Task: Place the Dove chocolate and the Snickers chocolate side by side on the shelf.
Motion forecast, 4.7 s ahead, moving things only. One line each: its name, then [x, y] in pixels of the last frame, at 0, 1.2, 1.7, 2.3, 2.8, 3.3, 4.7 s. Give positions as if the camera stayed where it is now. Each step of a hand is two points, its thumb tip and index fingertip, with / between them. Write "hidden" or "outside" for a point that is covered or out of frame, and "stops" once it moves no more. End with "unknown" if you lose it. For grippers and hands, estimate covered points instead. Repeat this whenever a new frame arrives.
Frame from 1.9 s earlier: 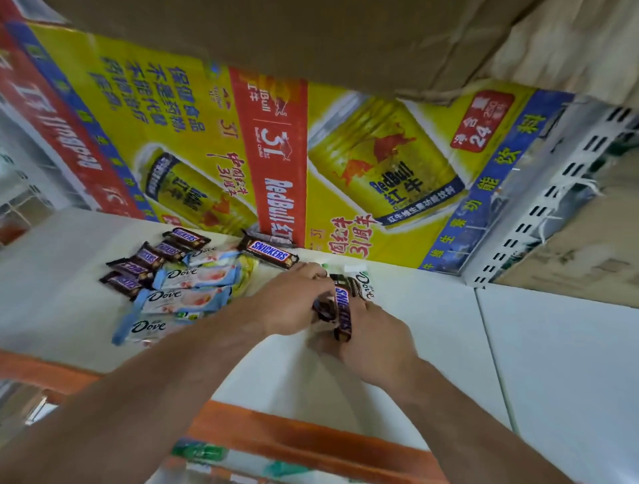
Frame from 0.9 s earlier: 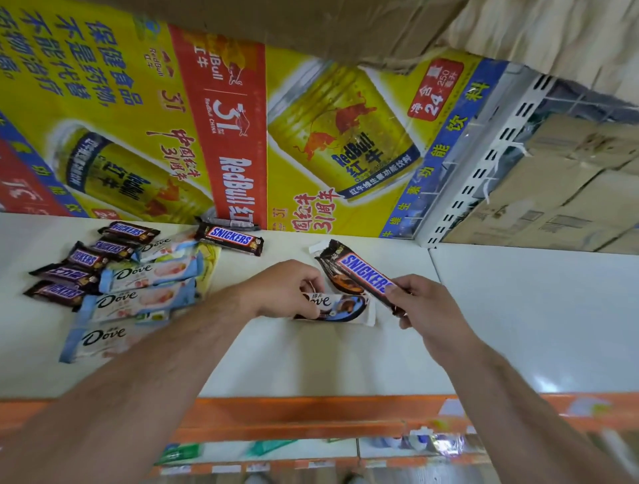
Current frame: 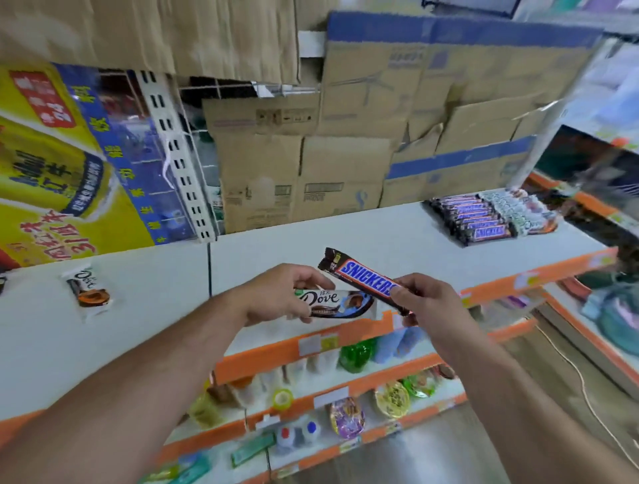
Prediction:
white Dove bar with blue end: [335, 303] [494, 211] [530, 223] [541, 237] [554, 238] [598, 222] [604, 212]
long Snickers bar: [365, 278] [492, 214] [505, 222] [501, 233] stops
left hand: [305, 318]/[330, 293] [454, 227]/[473, 220] [469, 250]/[484, 236] [479, 264]/[486, 248] [493, 267]/[506, 244] [536, 252]/[547, 227] [544, 235]/[533, 217]
right hand: [392, 290]/[387, 294] [500, 228]/[499, 230] [506, 232]/[504, 233] [500, 234]/[501, 234] [534, 249]/[526, 247] [572, 243]/[569, 245] [578, 237]/[569, 230]

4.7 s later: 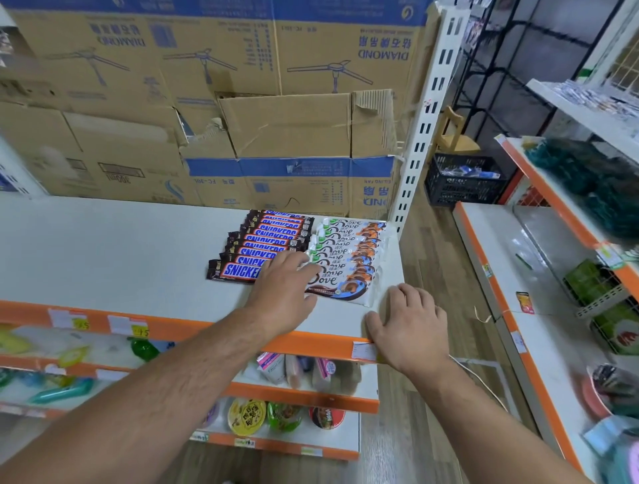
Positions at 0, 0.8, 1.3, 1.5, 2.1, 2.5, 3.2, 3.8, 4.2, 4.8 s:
left hand: [316, 292]/[321, 263] [90, 286]/[97, 262] outside outside outside outside outside outside outside outside
right hand: [373, 312]/[391, 300] [131, 300]/[156, 276] outside outside outside outside outside outside outside outside

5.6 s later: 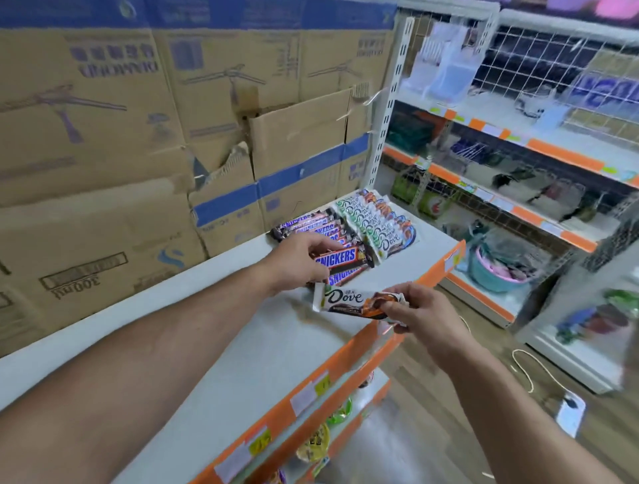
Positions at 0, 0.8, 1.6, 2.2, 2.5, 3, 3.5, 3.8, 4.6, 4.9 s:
white Dove bar with orange end: [357, 302] [396, 253] [400, 248] [401, 249] [401, 249] [401, 249] [401, 249] [401, 249] hidden hidden
long Snickers bar: [336, 258] [371, 212] [369, 232] [282, 268] [206, 297] [197, 290] [209, 274] [207, 277] stops
left hand: [322, 278]/[341, 252] [369, 226]/[374, 205] [367, 247]/[367, 222] [277, 290]/[280, 264] [195, 319]/[201, 295] [188, 296]/[189, 277] [200, 289]/[191, 279] [199, 291]/[185, 277] outside/[43, 461] outside
right hand: [383, 307]/[382, 301] [413, 243]/[421, 240] [416, 237]/[424, 232] [334, 298]/[325, 280] [263, 328]/[258, 308] [245, 334]/[246, 315] [245, 333]/[247, 315] [245, 332]/[247, 315] [199, 391]/[196, 353] outside

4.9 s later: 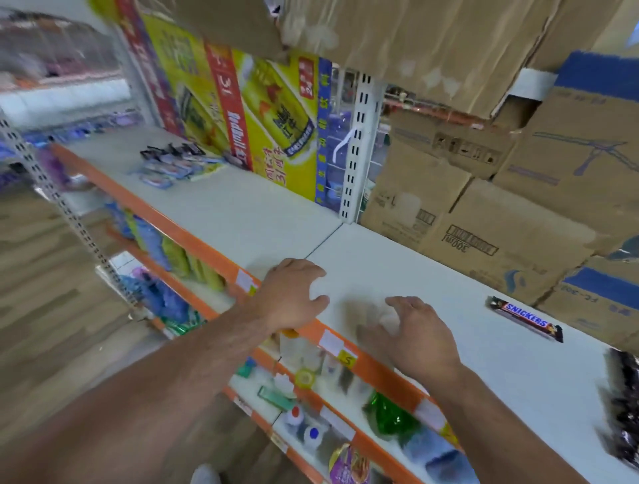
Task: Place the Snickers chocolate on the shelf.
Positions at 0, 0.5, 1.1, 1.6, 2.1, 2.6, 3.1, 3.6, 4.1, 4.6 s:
long Snickers bar: hidden [237, 161] [237, 161] [237, 161] [233, 165] [230, 165] [227, 182] [234, 205] [289, 282] [377, 311]
small Snickers bar: hidden [192, 147] [192, 147] [192, 147] [200, 149] [202, 141] [216, 158] [235, 189] [281, 251] [367, 272]
left hand: [329, 297]/[325, 271] [187, 235]/[192, 217] [155, 185]/[157, 173] [178, 155]/[188, 154] [193, 150]/[202, 146] [199, 146]/[204, 138] [212, 166]/[222, 157] [225, 199]/[239, 190] [266, 261]/[286, 252] [351, 279]/[372, 272]
right hand: [365, 324]/[383, 297] [212, 244]/[231, 228] [182, 188]/[197, 179] [209, 164]/[223, 156] [224, 164]/[237, 158] [225, 162]/[225, 168] [224, 176]/[218, 178] [216, 212]/[227, 205] [280, 298]/[290, 265] [365, 326]/[377, 306]

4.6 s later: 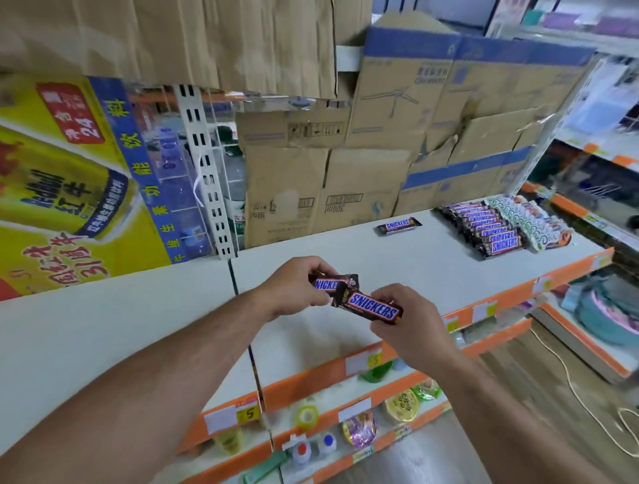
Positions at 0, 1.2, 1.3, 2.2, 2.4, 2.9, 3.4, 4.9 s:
long Snickers bar: [371, 305] [401, 231] stops
small Snickers bar: [332, 284] [376, 233] [374, 233] [366, 233] [364, 231] [354, 238] stops
left hand: [324, 302]/[335, 281] [376, 246]/[378, 229] [373, 247]/[376, 229] [365, 245]/[369, 229] [363, 242]/[367, 224] [356, 246]/[347, 230] [349, 247]/[347, 235] [197, 398]/[163, 373]
right hand: [377, 324]/[372, 302] [416, 234]/[402, 225] [415, 234]/[400, 226] [413, 266]/[407, 254] [413, 265]/[407, 252] [411, 266]/[406, 252] [411, 267]/[406, 252] [262, 373]/[243, 345]

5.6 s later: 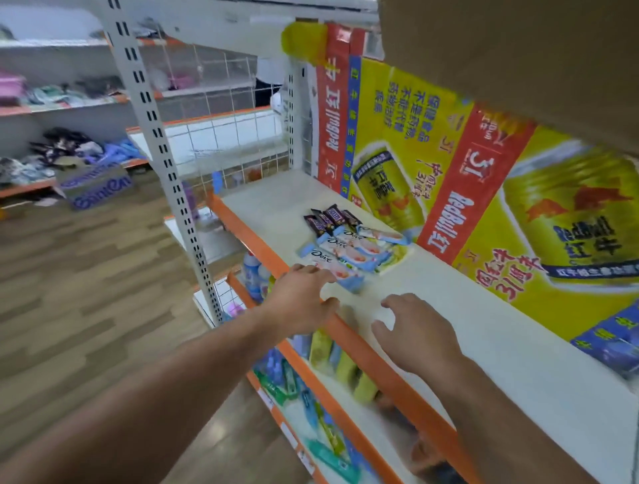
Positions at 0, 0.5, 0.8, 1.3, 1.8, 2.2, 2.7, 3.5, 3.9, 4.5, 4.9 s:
small Snickers bar: [350, 218] [350, 218] [350, 218] [349, 218] [384, 218] [427, 265] [568, 449] outside outside outside outside
small Snickers bar: [336, 217] [336, 217] [336, 217] [336, 217] [360, 210] [399, 248] [513, 388] outside outside outside outside
left hand: [336, 297]/[334, 273] [322, 225]/[325, 220] [327, 208]/[337, 204] [332, 215]/[337, 209] [358, 210]/[362, 204] [384, 251]/[405, 244] [477, 394]/[517, 386] outside outside outside outside
right hand: [374, 316]/[379, 297] [358, 243]/[365, 248] [358, 217]/[364, 218] [355, 219]/[356, 217] [392, 221]/[388, 221] [428, 275]/[431, 259] [552, 473]/[568, 435] outside outside outside outside

